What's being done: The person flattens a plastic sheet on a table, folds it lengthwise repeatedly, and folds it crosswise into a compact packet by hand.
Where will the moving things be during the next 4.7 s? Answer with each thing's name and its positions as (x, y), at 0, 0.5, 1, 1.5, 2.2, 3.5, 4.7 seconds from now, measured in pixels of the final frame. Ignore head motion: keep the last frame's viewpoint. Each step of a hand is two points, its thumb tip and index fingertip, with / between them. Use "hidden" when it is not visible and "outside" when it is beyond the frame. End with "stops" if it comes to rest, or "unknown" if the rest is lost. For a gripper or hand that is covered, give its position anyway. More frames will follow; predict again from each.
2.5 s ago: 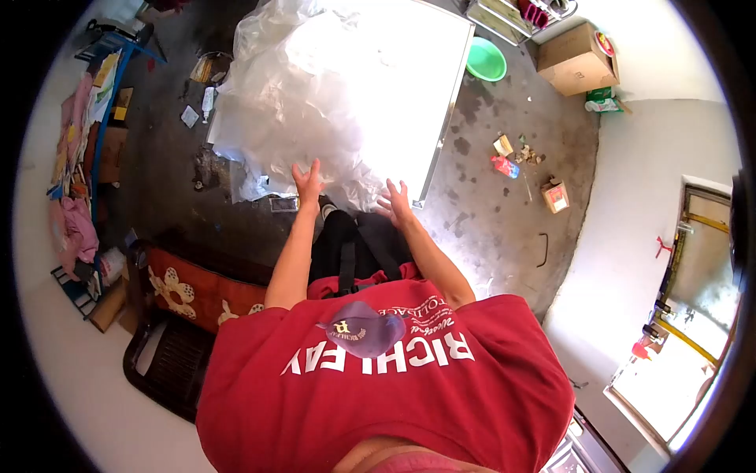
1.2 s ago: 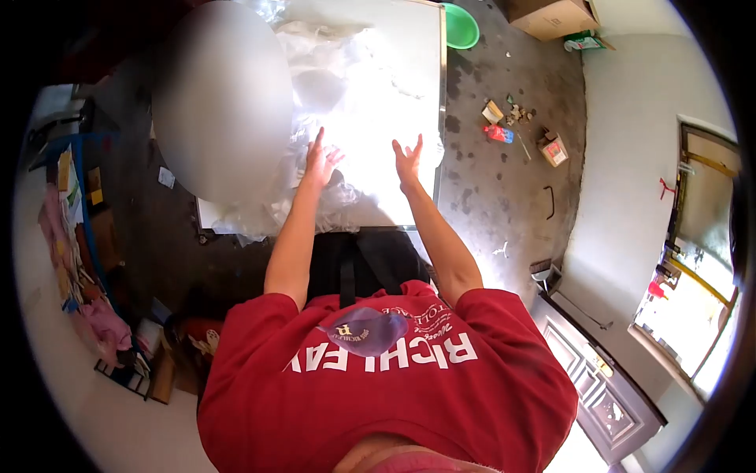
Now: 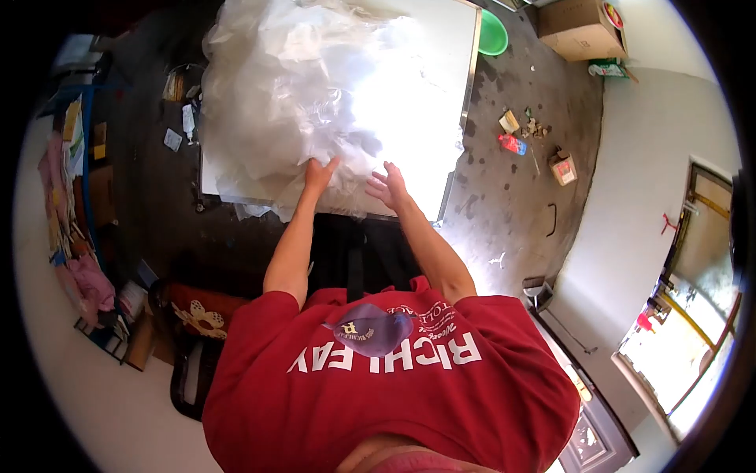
pile of crumpled clear plastic bags: (313, 95) (329, 82) (328, 87) (320, 77) (317, 58) (345, 71) (345, 71)
large clear plastic sheet: hidden hidden hidden hidden hidden (328, 176) (389, 194)
left hand: (340, 160)/(330, 154) (358, 119)/(353, 125) (330, 193)/(322, 180) (301, 158)/(297, 157) (301, 122)/(289, 117) (319, 200)/(310, 183) (379, 213)/(370, 199)
right hand: (386, 163)/(385, 164) (398, 125)/(408, 123) (357, 198)/(358, 180) (376, 149)/(384, 144) (381, 111)/(395, 125) (342, 193)/(350, 189) (427, 209)/(424, 209)

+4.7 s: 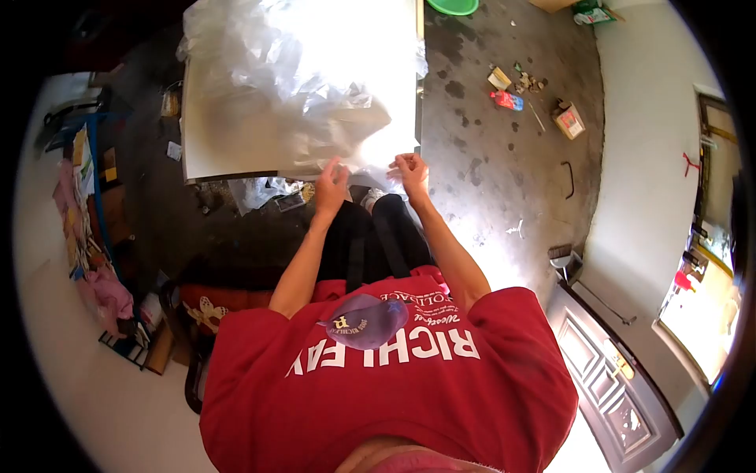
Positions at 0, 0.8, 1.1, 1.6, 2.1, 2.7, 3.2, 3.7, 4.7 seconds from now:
large clear plastic sheet: (354, 148) (278, 144) (266, 143) (292, 145) (299, 147) (297, 151) (296, 149) (292, 145) (301, 143)
left hand: (347, 169)/(338, 158) (229, 161)/(239, 156) (197, 161)/(201, 155) (209, 153)/(211, 154) (301, 159)/(295, 139) (323, 163)/(324, 138) (331, 124)/(332, 102) (312, 126)/(310, 107) (317, 155)/(327, 131)
right hand: (398, 157)/(396, 159) (309, 125)/(312, 133) (334, 115)/(338, 121) (378, 149)/(387, 157) (406, 151)/(416, 155) (375, 157)/(374, 135) (373, 155)/(371, 130) (375, 134)/(373, 111) (428, 129)/(437, 122)

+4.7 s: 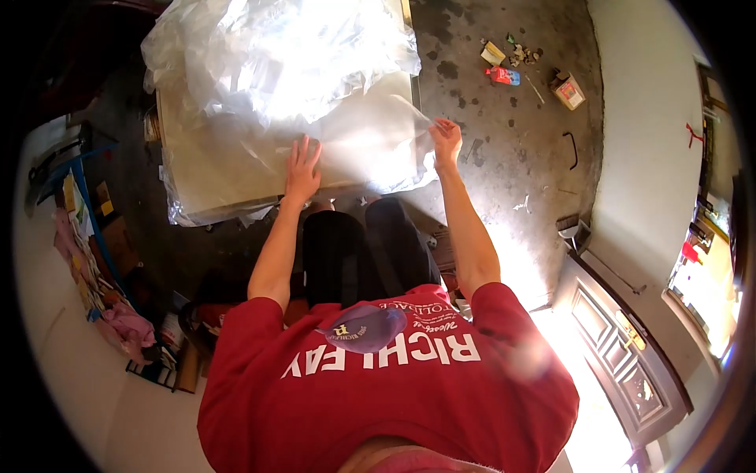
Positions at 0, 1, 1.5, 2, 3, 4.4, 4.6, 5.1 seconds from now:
pile of crumpled clear plastic bags: (286, 57) (286, 57) (286, 57) (286, 57) (285, 49) (285, 39) stops
large clear plastic sheet: (295, 160) (290, 157) (294, 145) (262, 168) stops
left hand: (314, 170)/(321, 144) (326, 170)/(319, 145) (345, 166)/(330, 156) (393, 145)/(373, 145) (335, 43)/(320, 71) (415, 151)/(393, 156) (428, 145)/(399, 151) (417, 116)/(396, 118)
right hand: (429, 129)/(437, 120) (400, 151)/(396, 128) (407, 129)/(401, 108) (414, 70)/(419, 65) (324, 16)/(326, 31) (411, 78)/(395, 68) (427, 114)/(404, 111) (385, 80)/(363, 77)

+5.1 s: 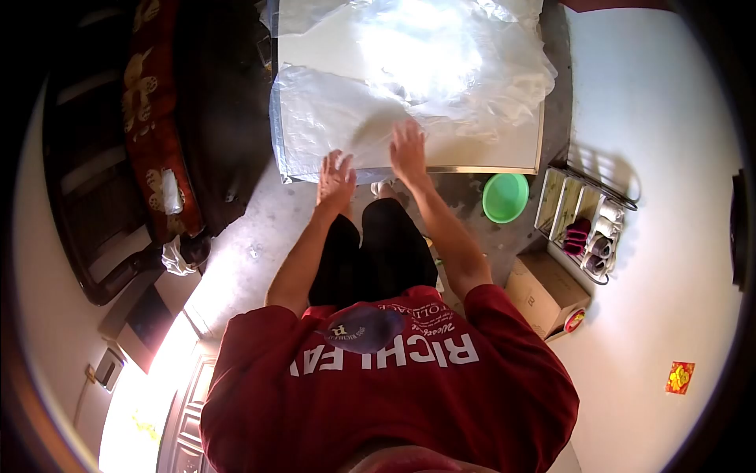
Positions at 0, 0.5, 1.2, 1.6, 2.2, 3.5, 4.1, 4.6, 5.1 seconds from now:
pile of crumpled clear plastic bags: (451, 65) (451, 65) (451, 65) (457, 58) (478, 67) (469, 61) stops
left hand: (354, 174)/(352, 154) (337, 181)/(327, 154) (407, 48)/(368, 30) (442, 66)/(408, 55) (482, 85)/(460, 83) (368, 147)/(363, 122) (341, 176)/(337, 155) stops
right hand: (391, 144)/(396, 124) (370, 142)/(362, 125) (452, 82)/(484, 54) (461, 101)/(473, 77) (490, 110)/(499, 87) (395, 128)/(399, 103) (399, 155)/(397, 132) (405, 174)/(404, 163) (409, 172)/(411, 162)

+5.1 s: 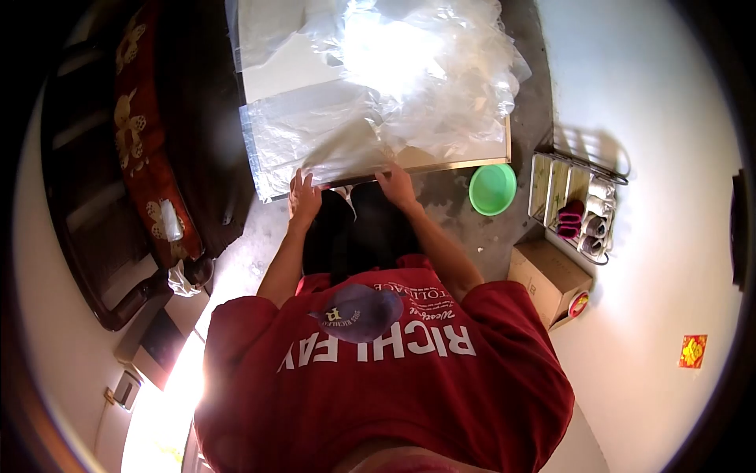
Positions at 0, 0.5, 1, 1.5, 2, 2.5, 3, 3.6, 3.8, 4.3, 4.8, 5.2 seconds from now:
clear plastic bag with bluish edge: (321, 136) (308, 145) stops
clear plastic bag: hidden hidden (444, 118) (431, 133) (444, 163) (396, 138) (395, 117) (400, 103) (408, 102) (407, 92) (414, 80) (362, 121)
left hand: (314, 188)/(309, 175) (396, 134)/(379, 109) (418, 119)/(415, 112) (400, 157)/(394, 134) (416, 157)/(422, 147) (357, 146)/(366, 143) (364, 136)/(370, 142) (384, 129)/(389, 134) (366, 115)/(373, 120) (341, 120)/(337, 119) (369, 113)/(361, 114) (318, 152)/(325, 148)
right hand: (379, 178)/(380, 168) (442, 139)/(433, 137) (456, 134)/(440, 143) (449, 149)/(437, 163) (421, 191)/(425, 192) (425, 163)/(431, 142) (439, 105)/(415, 88) (422, 127)/(436, 109) (453, 108)/(454, 110) (476, 85)/(475, 92) (479, 83)/(479, 77) (416, 109)/(414, 105)

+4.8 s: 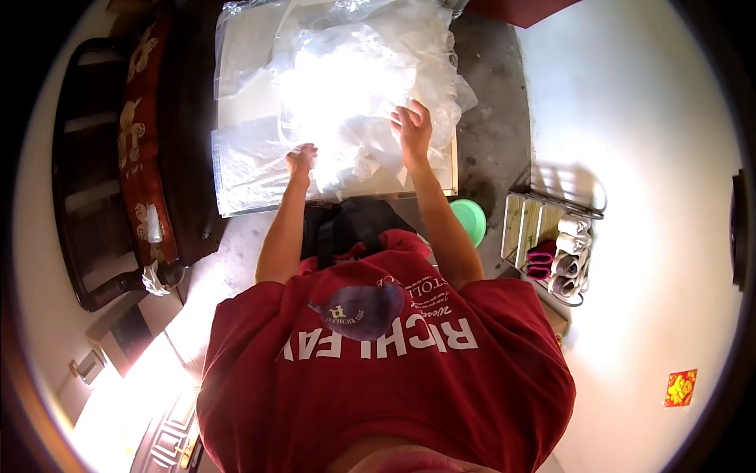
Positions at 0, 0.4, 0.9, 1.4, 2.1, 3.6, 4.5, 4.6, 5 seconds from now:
clear plastic bag: (348, 112) (299, 149) (262, 164) (254, 174) (260, 175) (270, 167) (269, 172) stops
left hand: (313, 143)/(309, 145) (260, 174)/(268, 171) (252, 197)/(254, 190) (244, 198)/(251, 193) (243, 208)/(247, 205) (227, 191)/(228, 194) (220, 194)/(223, 199) (220, 191)/(221, 197) (218, 183)/(219, 194)
right hand: (402, 110)/(406, 105) (350, 139)/(350, 136) (281, 183)/(286, 202) (267, 198)/(272, 192) (296, 190)/(299, 193) (280, 197)/(280, 174) (283, 190)/(285, 167) (292, 187)/(296, 164) (297, 195)/(303, 171)

